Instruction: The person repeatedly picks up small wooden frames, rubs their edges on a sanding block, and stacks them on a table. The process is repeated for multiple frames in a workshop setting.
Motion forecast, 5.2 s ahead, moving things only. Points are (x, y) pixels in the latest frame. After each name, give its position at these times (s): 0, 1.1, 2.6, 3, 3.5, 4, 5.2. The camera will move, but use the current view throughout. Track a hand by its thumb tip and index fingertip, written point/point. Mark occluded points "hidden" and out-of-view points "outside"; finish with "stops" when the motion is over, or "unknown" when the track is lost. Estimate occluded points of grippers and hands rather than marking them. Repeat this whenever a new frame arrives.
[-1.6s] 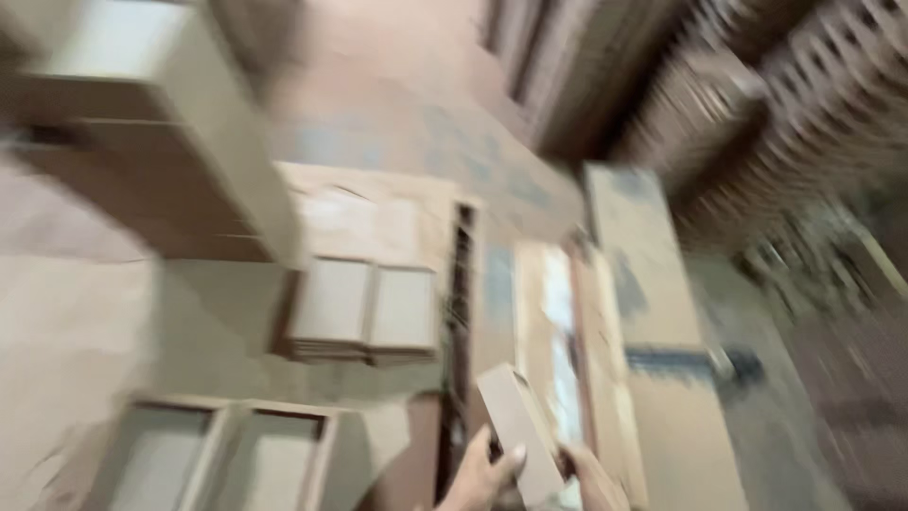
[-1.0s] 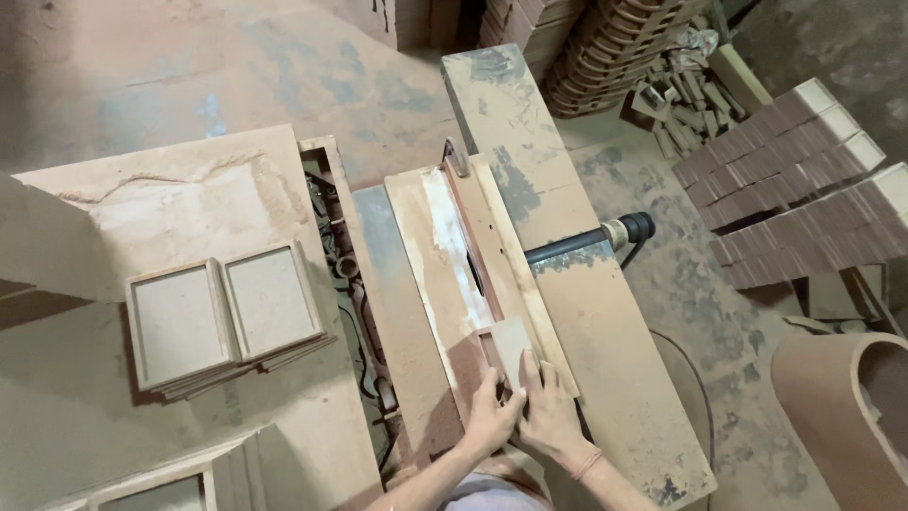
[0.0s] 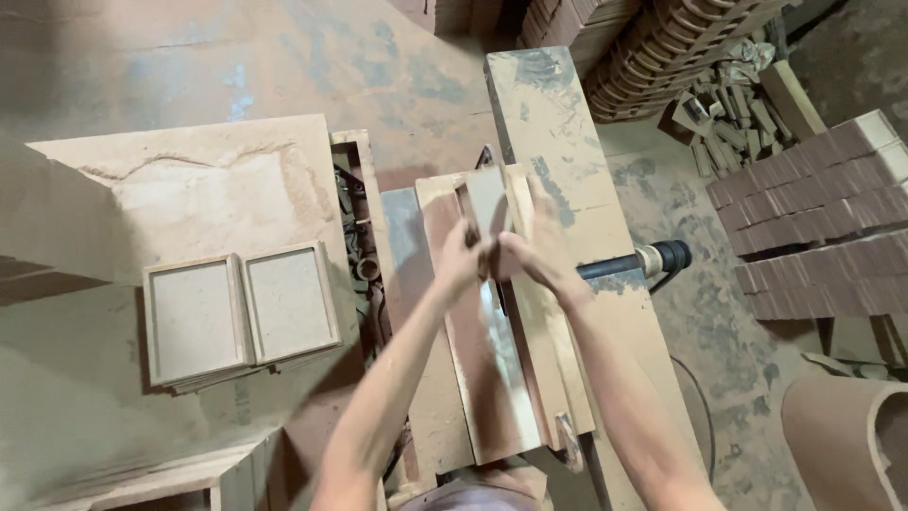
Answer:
small wooden box: (485, 210) (502, 267) (505, 289) (481, 210) (518, 343) (521, 336) (380, 238)
left hand: (495, 238)/(487, 224) (513, 292)/(499, 276) (518, 324)/(501, 303) (499, 237)/(486, 226) (519, 400)/(504, 375) (530, 366)/(502, 319) (371, 257)/(375, 242)
right hand: (497, 233)/(522, 170) (496, 316)/(533, 249) (540, 354)/(527, 322) (509, 260)/(502, 235) (528, 397)/(541, 343) (561, 383)/(545, 340) (467, 236)/(470, 224)

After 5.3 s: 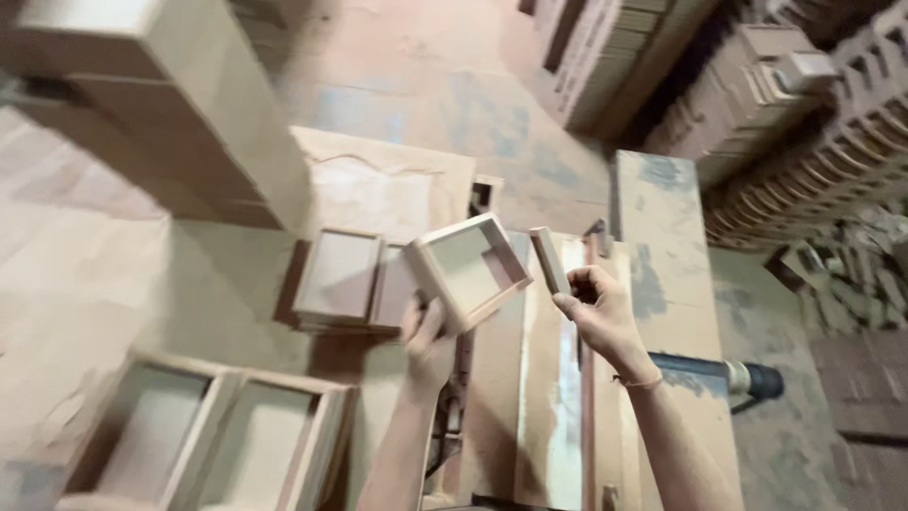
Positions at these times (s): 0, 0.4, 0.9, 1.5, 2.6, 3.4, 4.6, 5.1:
small wooden box: (468, 270) (288, 416) (276, 440) (276, 422) stops
shallow wooden lid: (550, 267) (415, 264) (410, 265) (401, 267) (415, 278) stops
tall stack of wooden boxes: (170, 114) (170, 114) (170, 114) (170, 114) (170, 114) (170, 114) (314, 85) (403, 105)
left hand: (434, 300)/(443, 281) (293, 481)/(238, 438) (296, 506)/(282, 500) (295, 477)/(292, 480) outside (98, 149)/(148, 143) (251, 146)/(271, 153) (327, 162)/(346, 160)
right hand: (556, 297)/(561, 284) (438, 307)/(429, 302) (427, 317)/(415, 310) (413, 322)/(410, 307) (400, 334)/(405, 318) (297, 140)/(313, 162) (389, 142)/(378, 151) (462, 154)/(444, 159)

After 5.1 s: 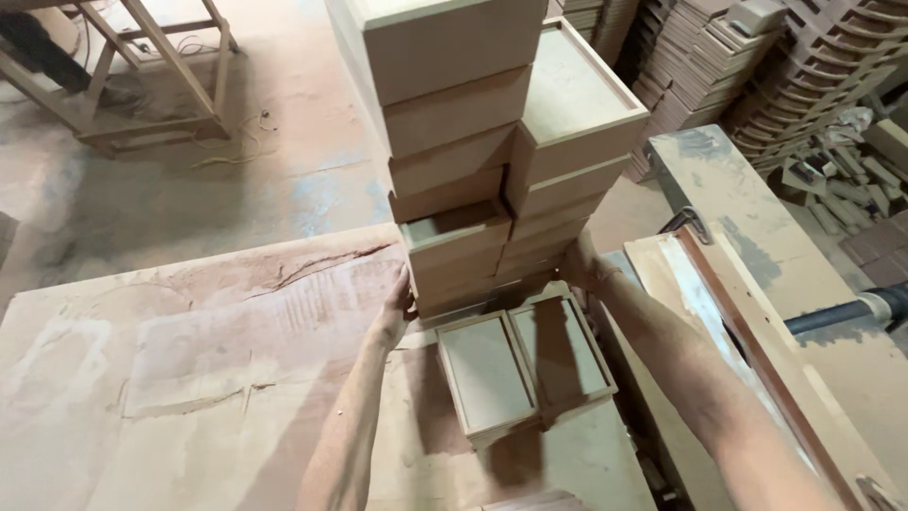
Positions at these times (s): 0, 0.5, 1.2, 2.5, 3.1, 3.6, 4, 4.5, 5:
small wooden box: (443, 35) (443, 35) (487, 61) (758, 384) (692, 272) (783, 353) (810, 447) (736, 327) (704, 259)
tall stack of wooden boxes: (482, 177) (499, 202) stops
left hand: (405, 263)/(412, 252) (401, 272)/(407, 264) outside (809, 434)/(783, 422) (729, 300)/(711, 297) (803, 422)/(791, 385) (864, 490)/(793, 441) (773, 352)/(730, 339) (729, 261)/(723, 280)
right hand: (557, 204)/(522, 214) (644, 127)/(616, 162) (537, 145)/(575, 61) (810, 455)/(819, 400) (727, 319)/(741, 272) (853, 391)/(856, 327) (864, 505)/(877, 425) (766, 371)/(791, 300) (731, 294)/(766, 234)

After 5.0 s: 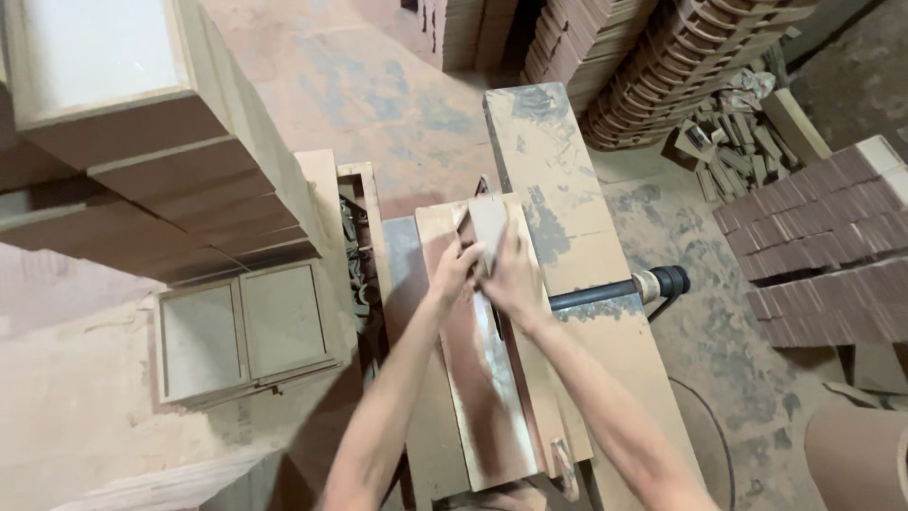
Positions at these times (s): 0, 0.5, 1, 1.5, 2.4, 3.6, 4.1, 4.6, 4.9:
small wooden box: (484, 231) (530, 439) (507, 340) (483, 242) (532, 421) (460, 235) (308, 497) outside outside
shallow wooden lid: hidden hidden hidden hidden hidden (478, 232) (385, 282) (170, 328) (182, 330)
left hand: (480, 239)/(484, 256) (540, 475)/(526, 442) (515, 371)/(505, 353) (493, 263)/(488, 257) (544, 463)/(515, 403) (477, 244)/(466, 237) outside outside outside
right hand: (479, 272)/(516, 215) (545, 510)/(580, 461) (539, 401)/(526, 361) (500, 292)/(496, 258) (568, 473)/(558, 414) (489, 271)/(483, 244) (435, 305)/(410, 301) (231, 359)/(191, 349) (250, 374)/(216, 354)

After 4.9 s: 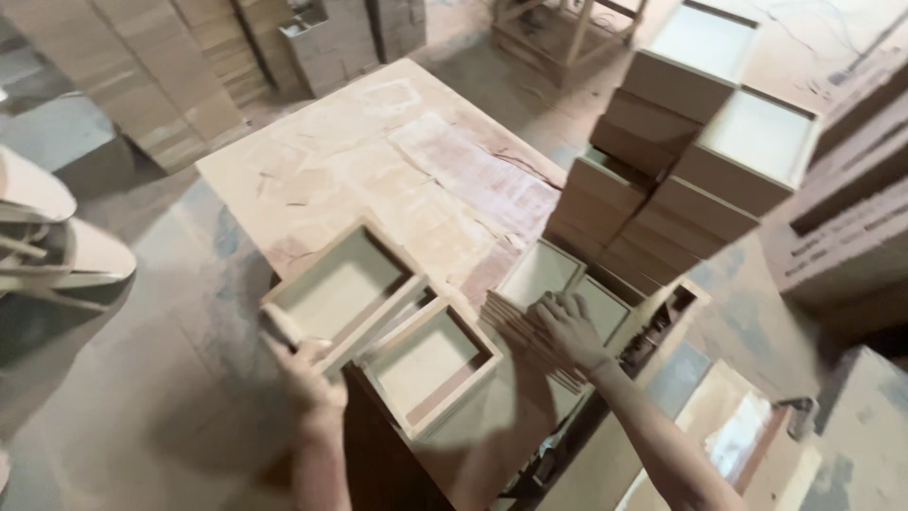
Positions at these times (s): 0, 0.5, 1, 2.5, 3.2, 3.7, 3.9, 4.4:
small wooden box: (343, 295) (374, 294) (374, 298) hidden hidden hidden hidden hidden
small wooden box: (698, 57) (698, 57) (699, 50) outside (814, 445) outside outside (780, 501)
left hand: (313, 348)/(264, 312) (345, 328)/(311, 291) (341, 325)/(296, 301) outside (779, 471)/(770, 451) outside outside outside/(746, 495)
right hand: (538, 337)/(539, 308) (630, 226)/(632, 200) (691, 88)/(700, 66) outside (770, 466)/(846, 458) outside outside outside

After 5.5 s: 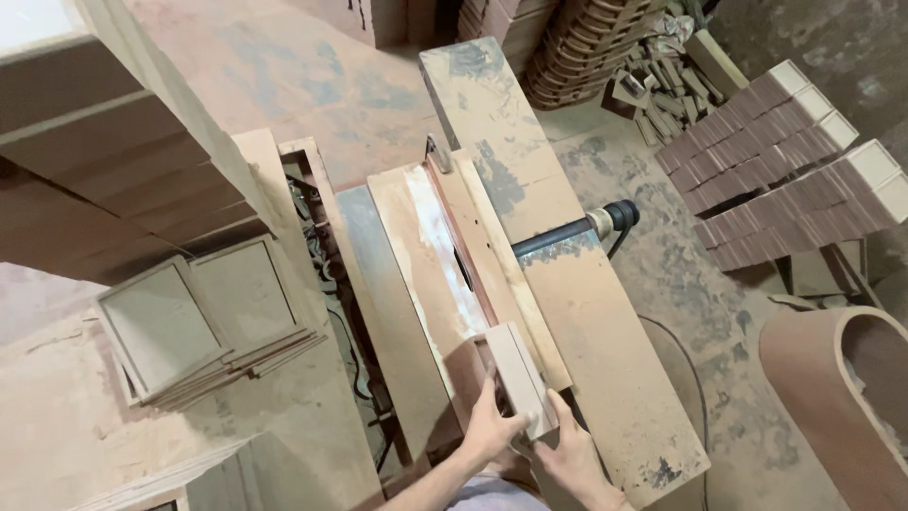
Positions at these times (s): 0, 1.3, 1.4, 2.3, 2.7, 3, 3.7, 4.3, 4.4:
small wooden box: (514, 378) (437, 220) (466, 267) (466, 251) (438, 188) (415, 216) (245, 457) outside outside
shallow wooden lid: hidden hidden hidden hidden hidden (431, 204) (264, 332) (274, 284) (282, 258)
left hand: (531, 416)/(494, 360) (459, 267)/(440, 236) (465, 322)/(449, 294) (473, 265)/(452, 252) (444, 191)/(435, 193) (427, 222)/(420, 236) (266, 489)/(223, 491) outside outside
right hand: (531, 438)/(552, 389) (484, 261)/(499, 210) (484, 324)/(509, 255) (501, 290)/(481, 243) (465, 221)/(458, 172) (437, 237)/(442, 228) (344, 321)/(331, 300) (340, 277)/(328, 262) (337, 288)/(330, 269)

